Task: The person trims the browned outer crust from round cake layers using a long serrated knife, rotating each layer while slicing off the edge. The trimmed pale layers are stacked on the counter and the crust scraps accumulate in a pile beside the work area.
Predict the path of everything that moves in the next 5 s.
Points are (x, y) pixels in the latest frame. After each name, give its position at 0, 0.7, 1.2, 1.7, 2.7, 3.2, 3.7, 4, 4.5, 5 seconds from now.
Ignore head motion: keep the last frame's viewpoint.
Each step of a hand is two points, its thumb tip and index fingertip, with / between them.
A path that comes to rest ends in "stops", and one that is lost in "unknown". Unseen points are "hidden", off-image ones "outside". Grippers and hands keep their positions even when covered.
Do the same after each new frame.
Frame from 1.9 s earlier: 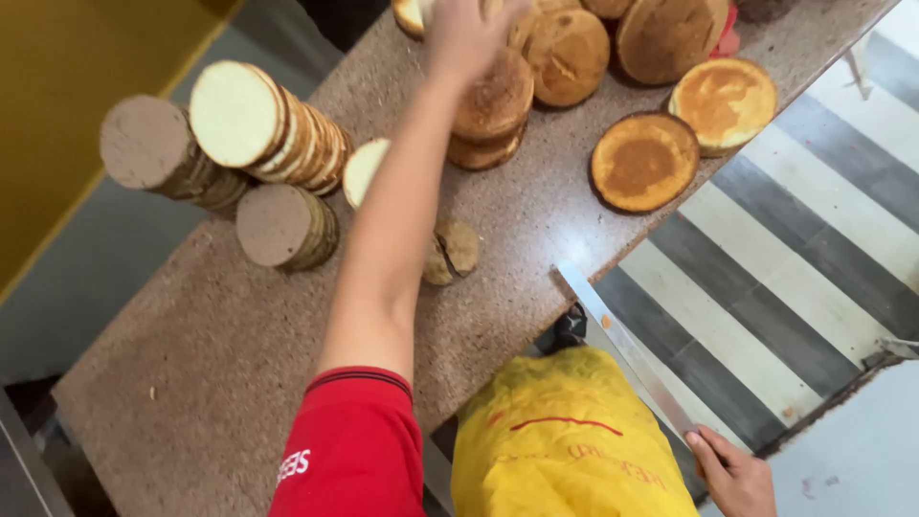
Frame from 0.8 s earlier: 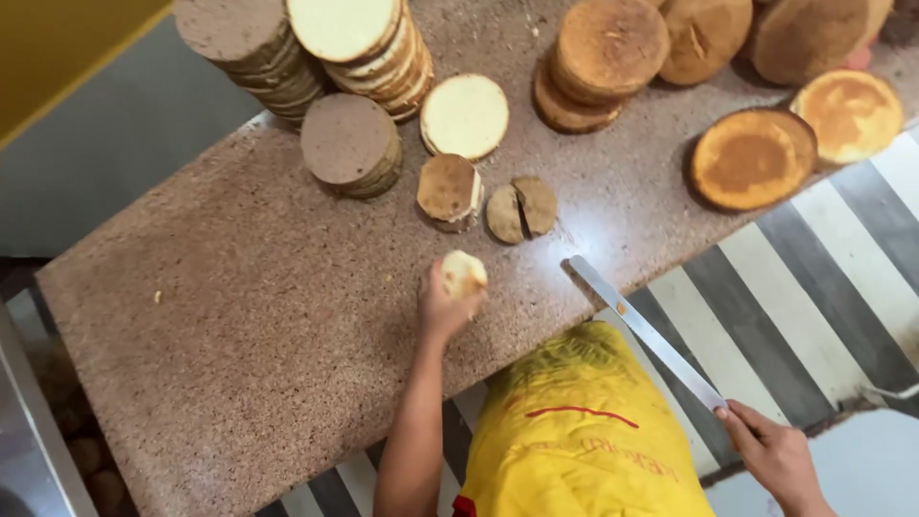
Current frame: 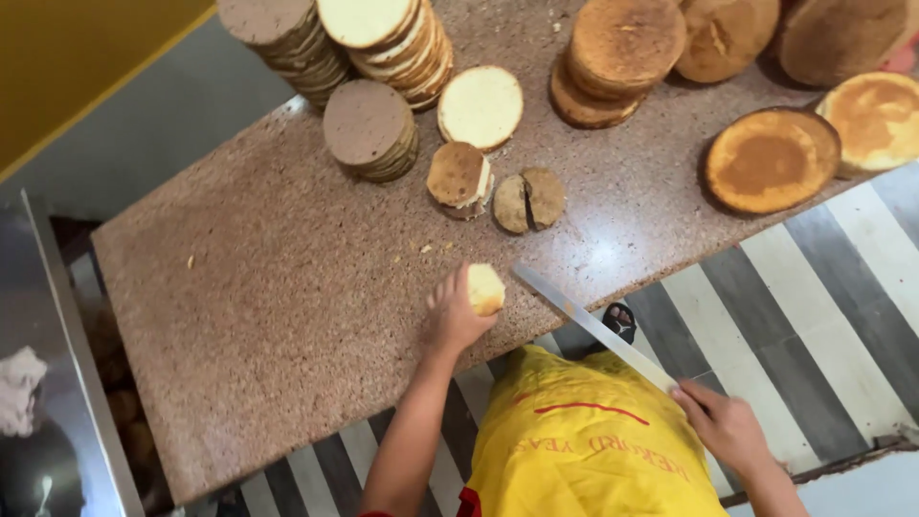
long serrated knife: (617, 345) (557, 306) (526, 307) (552, 338) (516, 238) stops
small pale split cake: (481, 289) (488, 284) (483, 277) (488, 281) (479, 288) (481, 285) (485, 284) (472, 293) (270, 386) (250, 399)
left hand: (496, 314)/(457, 257) (511, 288)/(482, 255) (507, 285)/(481, 254) (510, 288)/(486, 257) (455, 287)/(450, 277) (487, 317)/(456, 287) (480, 308)/(453, 273) (457, 320)/(439, 286) (287, 398)/(257, 380) (268, 398)/(248, 374)
right hand: (675, 391)/(681, 382) (600, 336)/(601, 328) (566, 340)/(566, 329) (578, 360)/(578, 351) (502, 287)/(516, 279) (504, 288)/(505, 267) (503, 284)/(498, 261) (490, 292)/(488, 266) (287, 376)/(276, 353) (465, 304)/(460, 275)

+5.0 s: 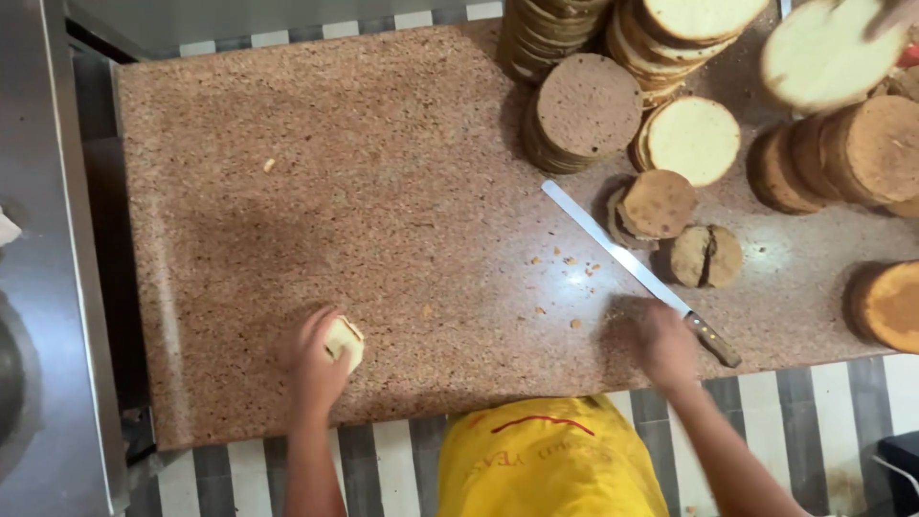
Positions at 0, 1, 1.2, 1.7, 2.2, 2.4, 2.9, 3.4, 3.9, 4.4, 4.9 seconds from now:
long serrated knife: (642, 273) (583, 308) (442, 275) (429, 204) (574, 314) (581, 291) (638, 308) (611, 302) (640, 297) (639, 365) (584, 329)
small pale split cake: (340, 343) (299, 376) (303, 350) (291, 334) (304, 353) stops
small round vanilla cake: (658, 204) (658, 204) (658, 204) (658, 204) (658, 204) (658, 204) (658, 204) (689, 207) (598, 293) stops
left hand: (353, 346)/(339, 310) (342, 341)/(325, 324) (348, 323)/(332, 312) (332, 346)/(320, 331) (428, 233)/(421, 213) (521, 176)/(506, 147) (610, 199)/(594, 169) (707, 248)/(682, 168) (628, 306)/(578, 262) (625, 302)/(609, 261) (630, 303)/(606, 255)
right hand: (623, 331)/(630, 300) (600, 358)/(599, 345) (475, 326)/(470, 311) (403, 242)/(412, 242) (565, 360)/(573, 356) (609, 353)/(611, 341) (690, 348)/(687, 321) (683, 350)/(678, 321) (706, 345)/(694, 338) (694, 425)/(684, 411) (642, 392)/(637, 377)

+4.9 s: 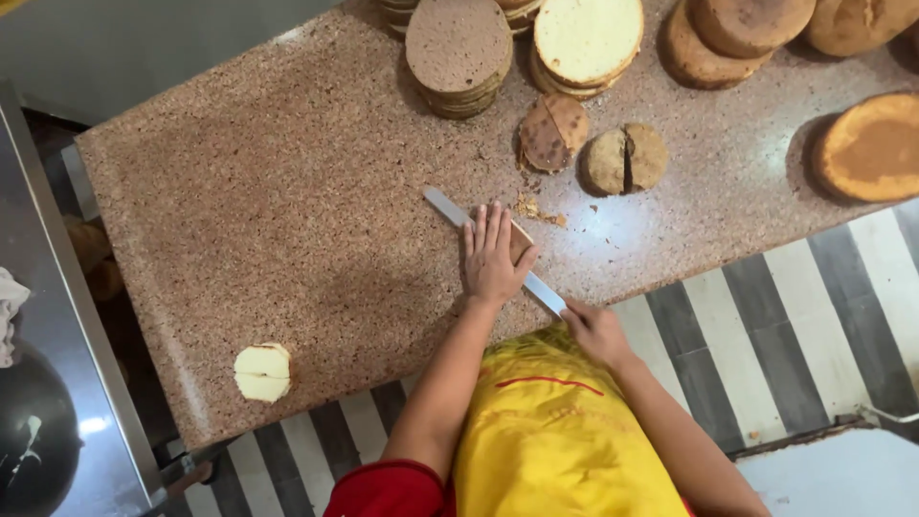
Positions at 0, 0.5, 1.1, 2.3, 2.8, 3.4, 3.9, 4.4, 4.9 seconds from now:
long serrated knife: (528, 280) (487, 302) (576, 266) (495, 310) (524, 331) (533, 330) (523, 327) (496, 325) (497, 250)
small round vanilla cake: (507, 246) (509, 242) (506, 250) (509, 244) (500, 243) (503, 245) (467, 265) (254, 387) (249, 386)
left hand: (533, 243)/(503, 206) (538, 258)/(506, 200) (525, 238)/(520, 203) (525, 236)/(510, 210) (493, 246)/(486, 234) (512, 252)/(481, 213) (471, 267)/(435, 244) (245, 380)/(236, 375) (268, 326)/(245, 330)
right hand: (576, 322)/(573, 310) (544, 322)/(537, 311) (622, 304)/(621, 294) (546, 328)/(541, 317) (563, 343)/(561, 332) (576, 345)/(574, 335) (574, 358)/(576, 332) (547, 348)/(534, 331) (533, 292)/(530, 284)

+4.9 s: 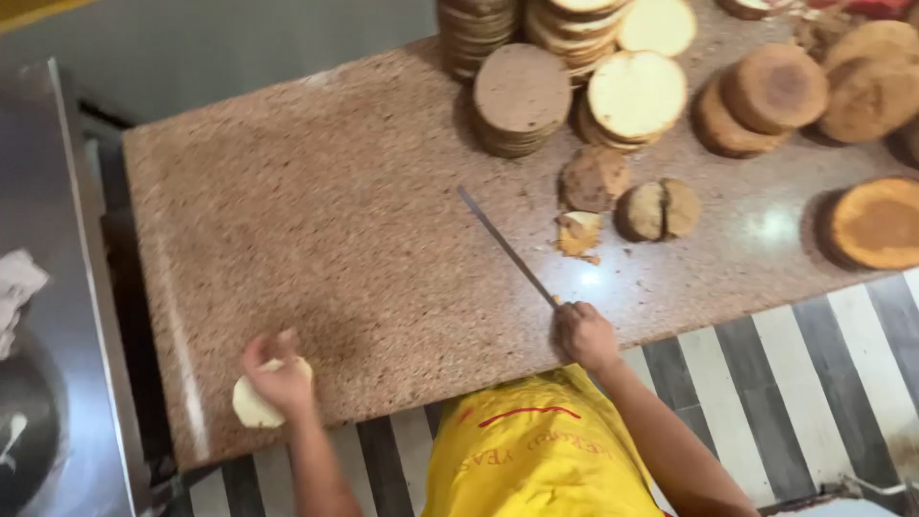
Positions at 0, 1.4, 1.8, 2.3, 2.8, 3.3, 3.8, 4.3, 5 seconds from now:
long serrated knife: (531, 277) (593, 282) (591, 294) (594, 297) (589, 317) (567, 319) (523, 323) (616, 303) (595, 337)
small split vanilla cake: (595, 178) (520, 265) (524, 267) (524, 262) (526, 264) (528, 263) (526, 277) (534, 275) (534, 267)
left hand: (300, 330)/(276, 332) (561, 285)/(500, 244) (557, 288)/(533, 232) (551, 269)/(536, 235) (548, 266)/(532, 238) (549, 264)/(531, 239) (545, 263)/(538, 250) (571, 222)/(558, 197) (549, 267)/(533, 241)
right hand: (564, 321)/(561, 313) (627, 330)/(630, 310) (631, 336)/(627, 324) (635, 343)/(631, 332) (626, 356)/(622, 347) (604, 355)/(602, 344) (569, 347)/(559, 333) (635, 332)/(635, 319) (621, 360)/(619, 349)

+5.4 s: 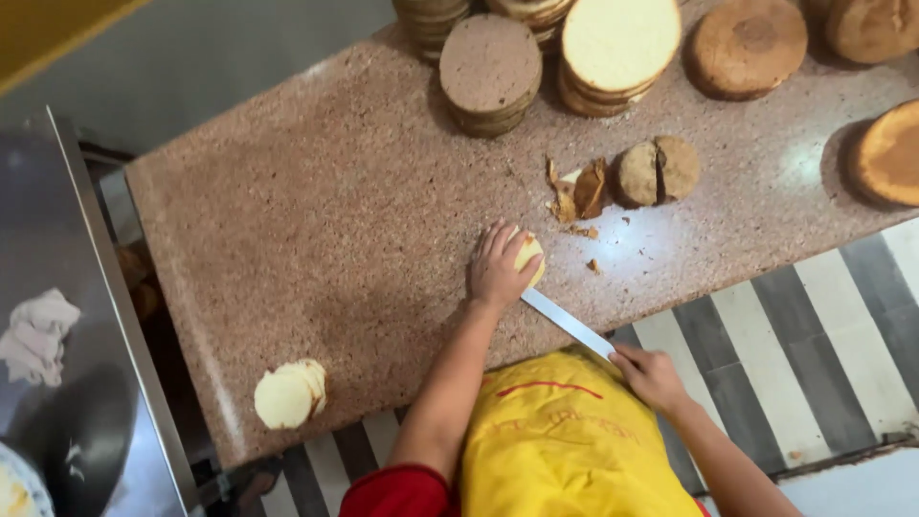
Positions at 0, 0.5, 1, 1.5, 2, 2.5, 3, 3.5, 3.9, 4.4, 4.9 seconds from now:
long serrated knife: (582, 332) (567, 231) (568, 237) (568, 237) (568, 237) (568, 237) (568, 237) (548, 257) (520, 298) (596, 254) (643, 231)
small split vanilla cake: (518, 258) (513, 266) (501, 264) (513, 263) (521, 266) (297, 399) (273, 406) stops
small split chocolate cake: (658, 171) (658, 171) (658, 171) (658, 171) (658, 171) (658, 171) (658, 171) (658, 171) (658, 171) (669, 174) (632, 202)
left hand: (540, 257)/(526, 231) (499, 249)/(473, 221) (469, 267)/(464, 255) (495, 289)/(491, 265) (509, 284)/(493, 260) (298, 416)/(284, 399) (260, 427)/(261, 415) (373, 433)/(381, 438) (474, 279)/(476, 277) (725, 176)/(661, 142) (663, 236)/(651, 158)
right hand: (606, 349)/(605, 339) (593, 257)/(594, 247) (523, 274)/(538, 263) (535, 268)/(534, 249) (530, 269)/(529, 247) (306, 394)/(302, 358) (416, 305)/(417, 276) (587, 319)/(587, 303) (569, 325)/(566, 313) (653, 303)/(651, 287) (693, 268)/(693, 263)

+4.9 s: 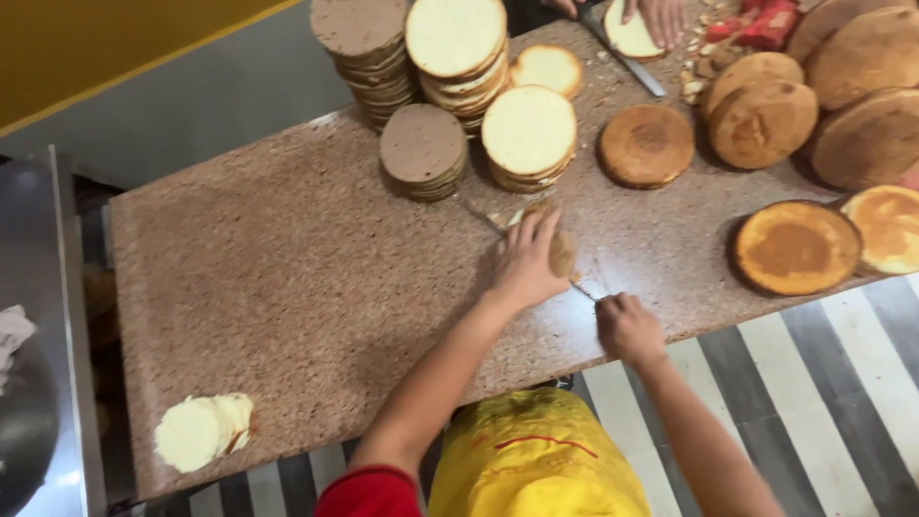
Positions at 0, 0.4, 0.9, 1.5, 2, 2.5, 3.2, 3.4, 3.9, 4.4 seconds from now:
long serrated knife: (563, 277) (558, 274) (558, 296) (543, 317) (558, 359) (537, 356) (584, 344) (547, 322) (522, 318) (517, 314)
small split chocolate cake: (549, 250) (490, 296) (496, 288) (492, 291) (499, 293) (503, 288) (500, 284) (499, 281) (498, 281) (490, 282)
left hand: (566, 280)/(554, 212) (513, 331)/(474, 255) (523, 310)/(490, 253) (516, 292)/(496, 254) (517, 295)/(502, 260) (519, 292)/(510, 267) (527, 298)/(521, 260) (527, 294)/(517, 262) (525, 286)/(512, 254) (494, 263)/(472, 231)
right hand: (600, 313)/(601, 308) (592, 324)/(593, 299) (587, 336)/(583, 329) (586, 368)/(584, 361) (586, 390)/(584, 380) (572, 389)/(570, 381) (616, 380)/(615, 374) (579, 360)/(579, 361) (562, 357)/(560, 352) (557, 338)/(553, 330)

